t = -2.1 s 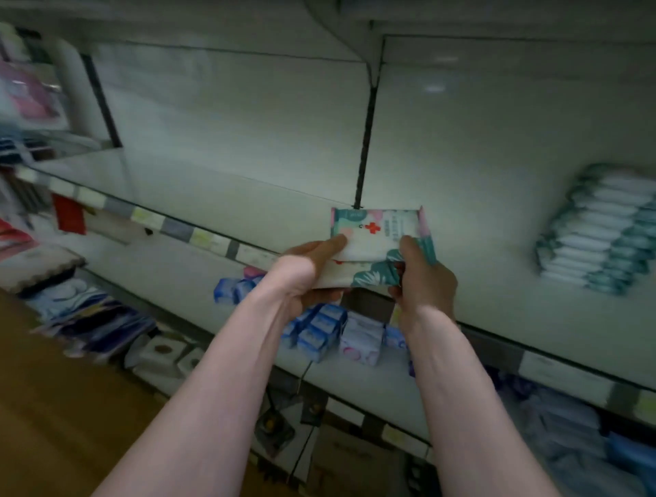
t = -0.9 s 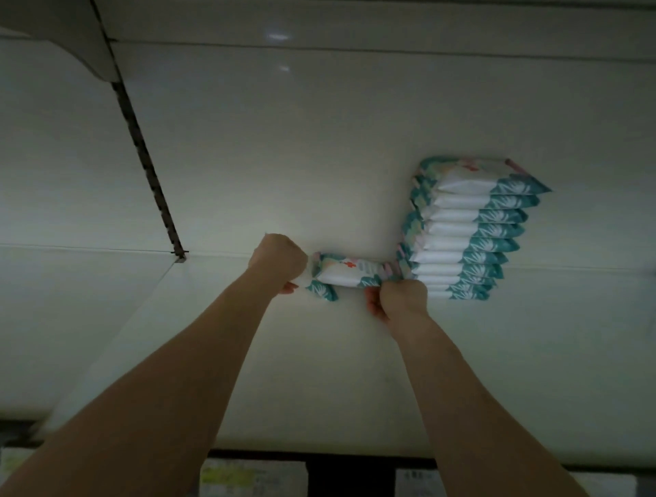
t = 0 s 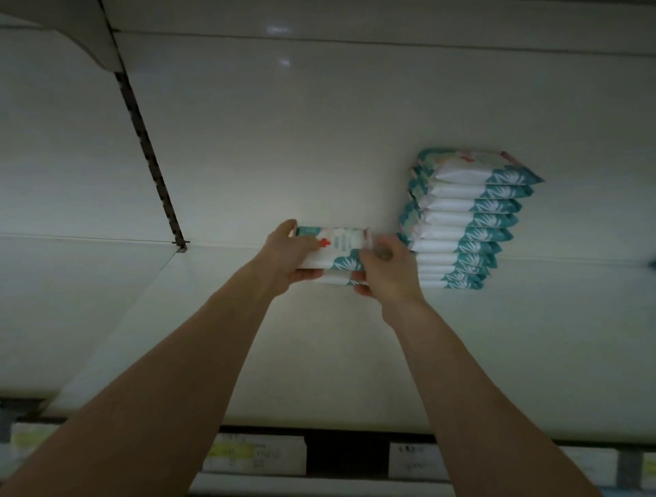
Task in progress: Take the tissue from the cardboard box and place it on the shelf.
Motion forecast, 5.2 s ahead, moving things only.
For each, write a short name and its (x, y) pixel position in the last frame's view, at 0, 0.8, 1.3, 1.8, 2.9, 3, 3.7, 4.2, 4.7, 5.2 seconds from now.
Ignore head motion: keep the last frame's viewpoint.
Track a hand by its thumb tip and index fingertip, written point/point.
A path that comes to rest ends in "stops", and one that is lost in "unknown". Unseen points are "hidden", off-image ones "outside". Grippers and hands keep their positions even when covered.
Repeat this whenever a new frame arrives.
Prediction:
white and teal tissue pack: (333, 248) (349, 258) (351, 257) (355, 255) hidden hidden hidden hidden hidden hidden
left hand: (322, 244)/(302, 225) (322, 279)/(328, 241) (331, 269)/(320, 247) (327, 270)/(337, 235) outside outside unknown
right hand: (362, 247)/(367, 241) (373, 280)/(366, 253) (377, 288)/(363, 271) (371, 282)/(359, 271) outside outside unknown

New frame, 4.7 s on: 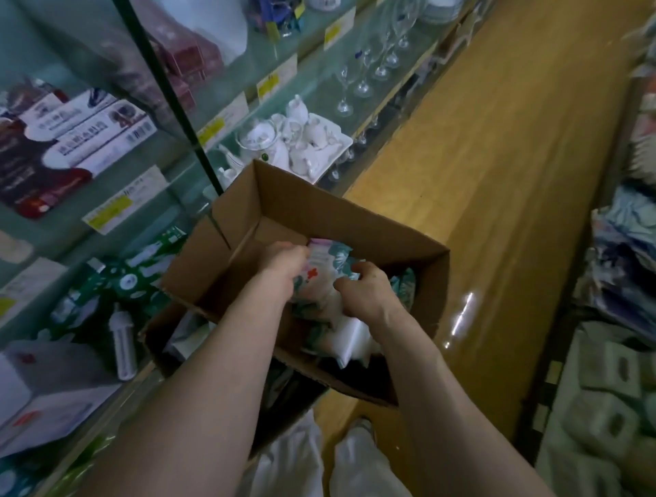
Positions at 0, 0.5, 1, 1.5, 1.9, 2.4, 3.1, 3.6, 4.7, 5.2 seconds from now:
white and teal tissue pack: (320, 268) (324, 256) (359, 247) (640, 390) outside hidden hidden hidden hidden hidden
white and teal tissue pack: hidden (305, 297) (337, 289) (556, 447) outside hidden hidden hidden hidden hidden
left hand: (308, 252)/(316, 257) (317, 260)/(318, 262) (358, 242)/(355, 259) (631, 428)/(624, 392) unknown
right hand: (336, 279)/(351, 262) (301, 261)/(345, 262) (368, 250)/(375, 249) outside/(647, 393) outside unknown

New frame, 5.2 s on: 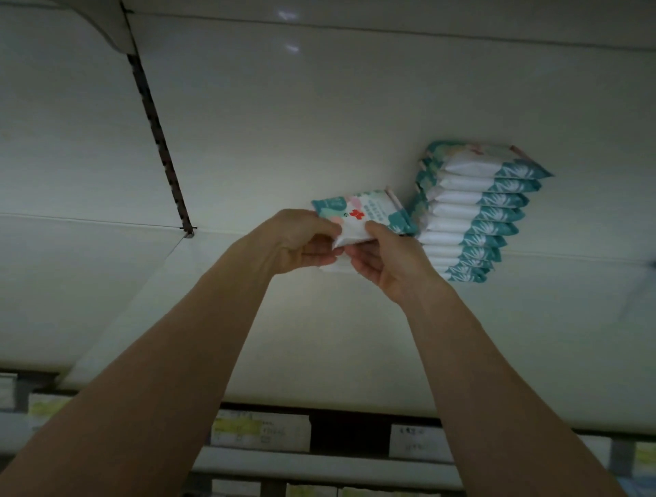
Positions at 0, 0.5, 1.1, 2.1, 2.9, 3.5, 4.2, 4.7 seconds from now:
white and teal tissue pack: (361, 216) (374, 226) (371, 224) (370, 223) (364, 222) (368, 223) (362, 245) hidden
left hand: (340, 237)/(344, 227) (344, 232)/(339, 227) (323, 251)/(327, 257) (324, 248)/(325, 251) (343, 231)/(330, 233) (340, 221)/(359, 216) (228, 270)/(223, 251) outside
right hand: (363, 224)/(356, 226) (380, 246)/(377, 258) (379, 245)/(377, 261) (379, 244)/(374, 256) (372, 245)/(364, 254) (377, 237)/(366, 227) (261, 267)/(247, 262) outside

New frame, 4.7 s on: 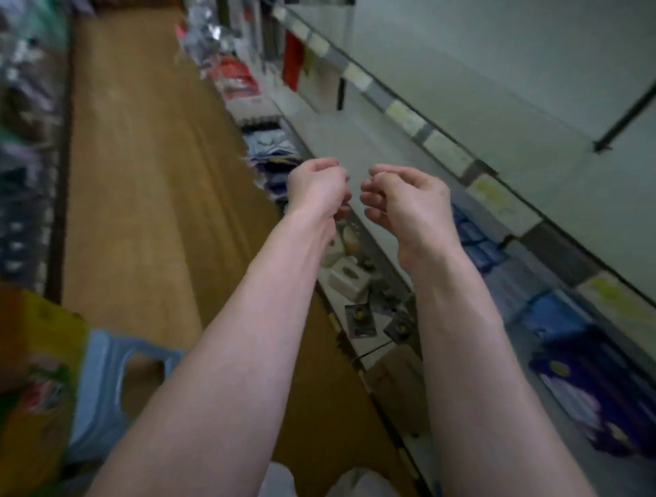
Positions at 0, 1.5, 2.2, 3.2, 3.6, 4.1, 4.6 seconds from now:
white and teal tissue pack: hidden outside outside outside outside (249, 187) (530, 185)
white and teal tissue pack: hidden outside hidden outside outside (194, 197) hidden
left hand: (343, 176)/(343, 160) outside outside outside outside (235, 196)/(232, 176) (497, 177)/(499, 178)
right hand: (379, 178)/(370, 170) outside outside outside outside/(11, 207) (279, 190)/(274, 204) (568, 197)/(544, 216)

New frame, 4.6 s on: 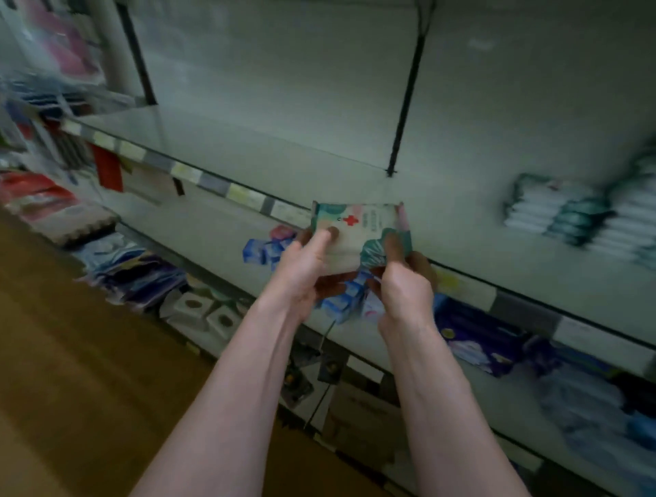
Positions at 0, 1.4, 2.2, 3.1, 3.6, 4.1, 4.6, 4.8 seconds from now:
white and teal tissue pack: (360, 230) (588, 173) (567, 187) stops
white and teal tissue pack: hidden (535, 179) (575, 153) (587, 166) (585, 165) (588, 162) stops
left hand: (336, 232)/(338, 231) (549, 162)/(537, 158) (553, 151)/(556, 139) (512, 226)/(511, 216) (492, 218)/(501, 217) (558, 169)/(550, 170) (538, 180)/(538, 167) (562, 166)/(564, 134)
right hand: (386, 230)/(379, 249) (605, 193)/(617, 180) (612, 165)/(623, 156) (596, 199)/(595, 181) (595, 198)/(594, 180) (592, 201)/(591, 178) (588, 200)/(591, 179) (599, 195)/(600, 171)

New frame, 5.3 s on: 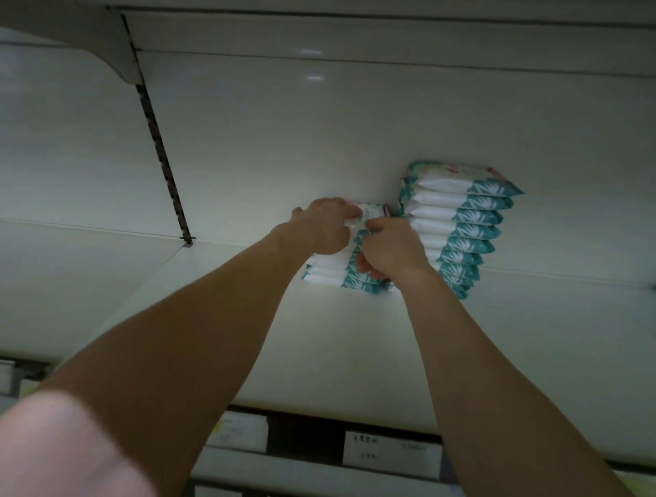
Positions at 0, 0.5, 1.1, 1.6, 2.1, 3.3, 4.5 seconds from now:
white and teal tissue pack: (361, 217) (330, 231) stops
left hand: (344, 227)/(358, 207) (185, 297)/(185, 277) unknown
right hand: (366, 240)/(358, 233) (215, 292)/(196, 279) unknown

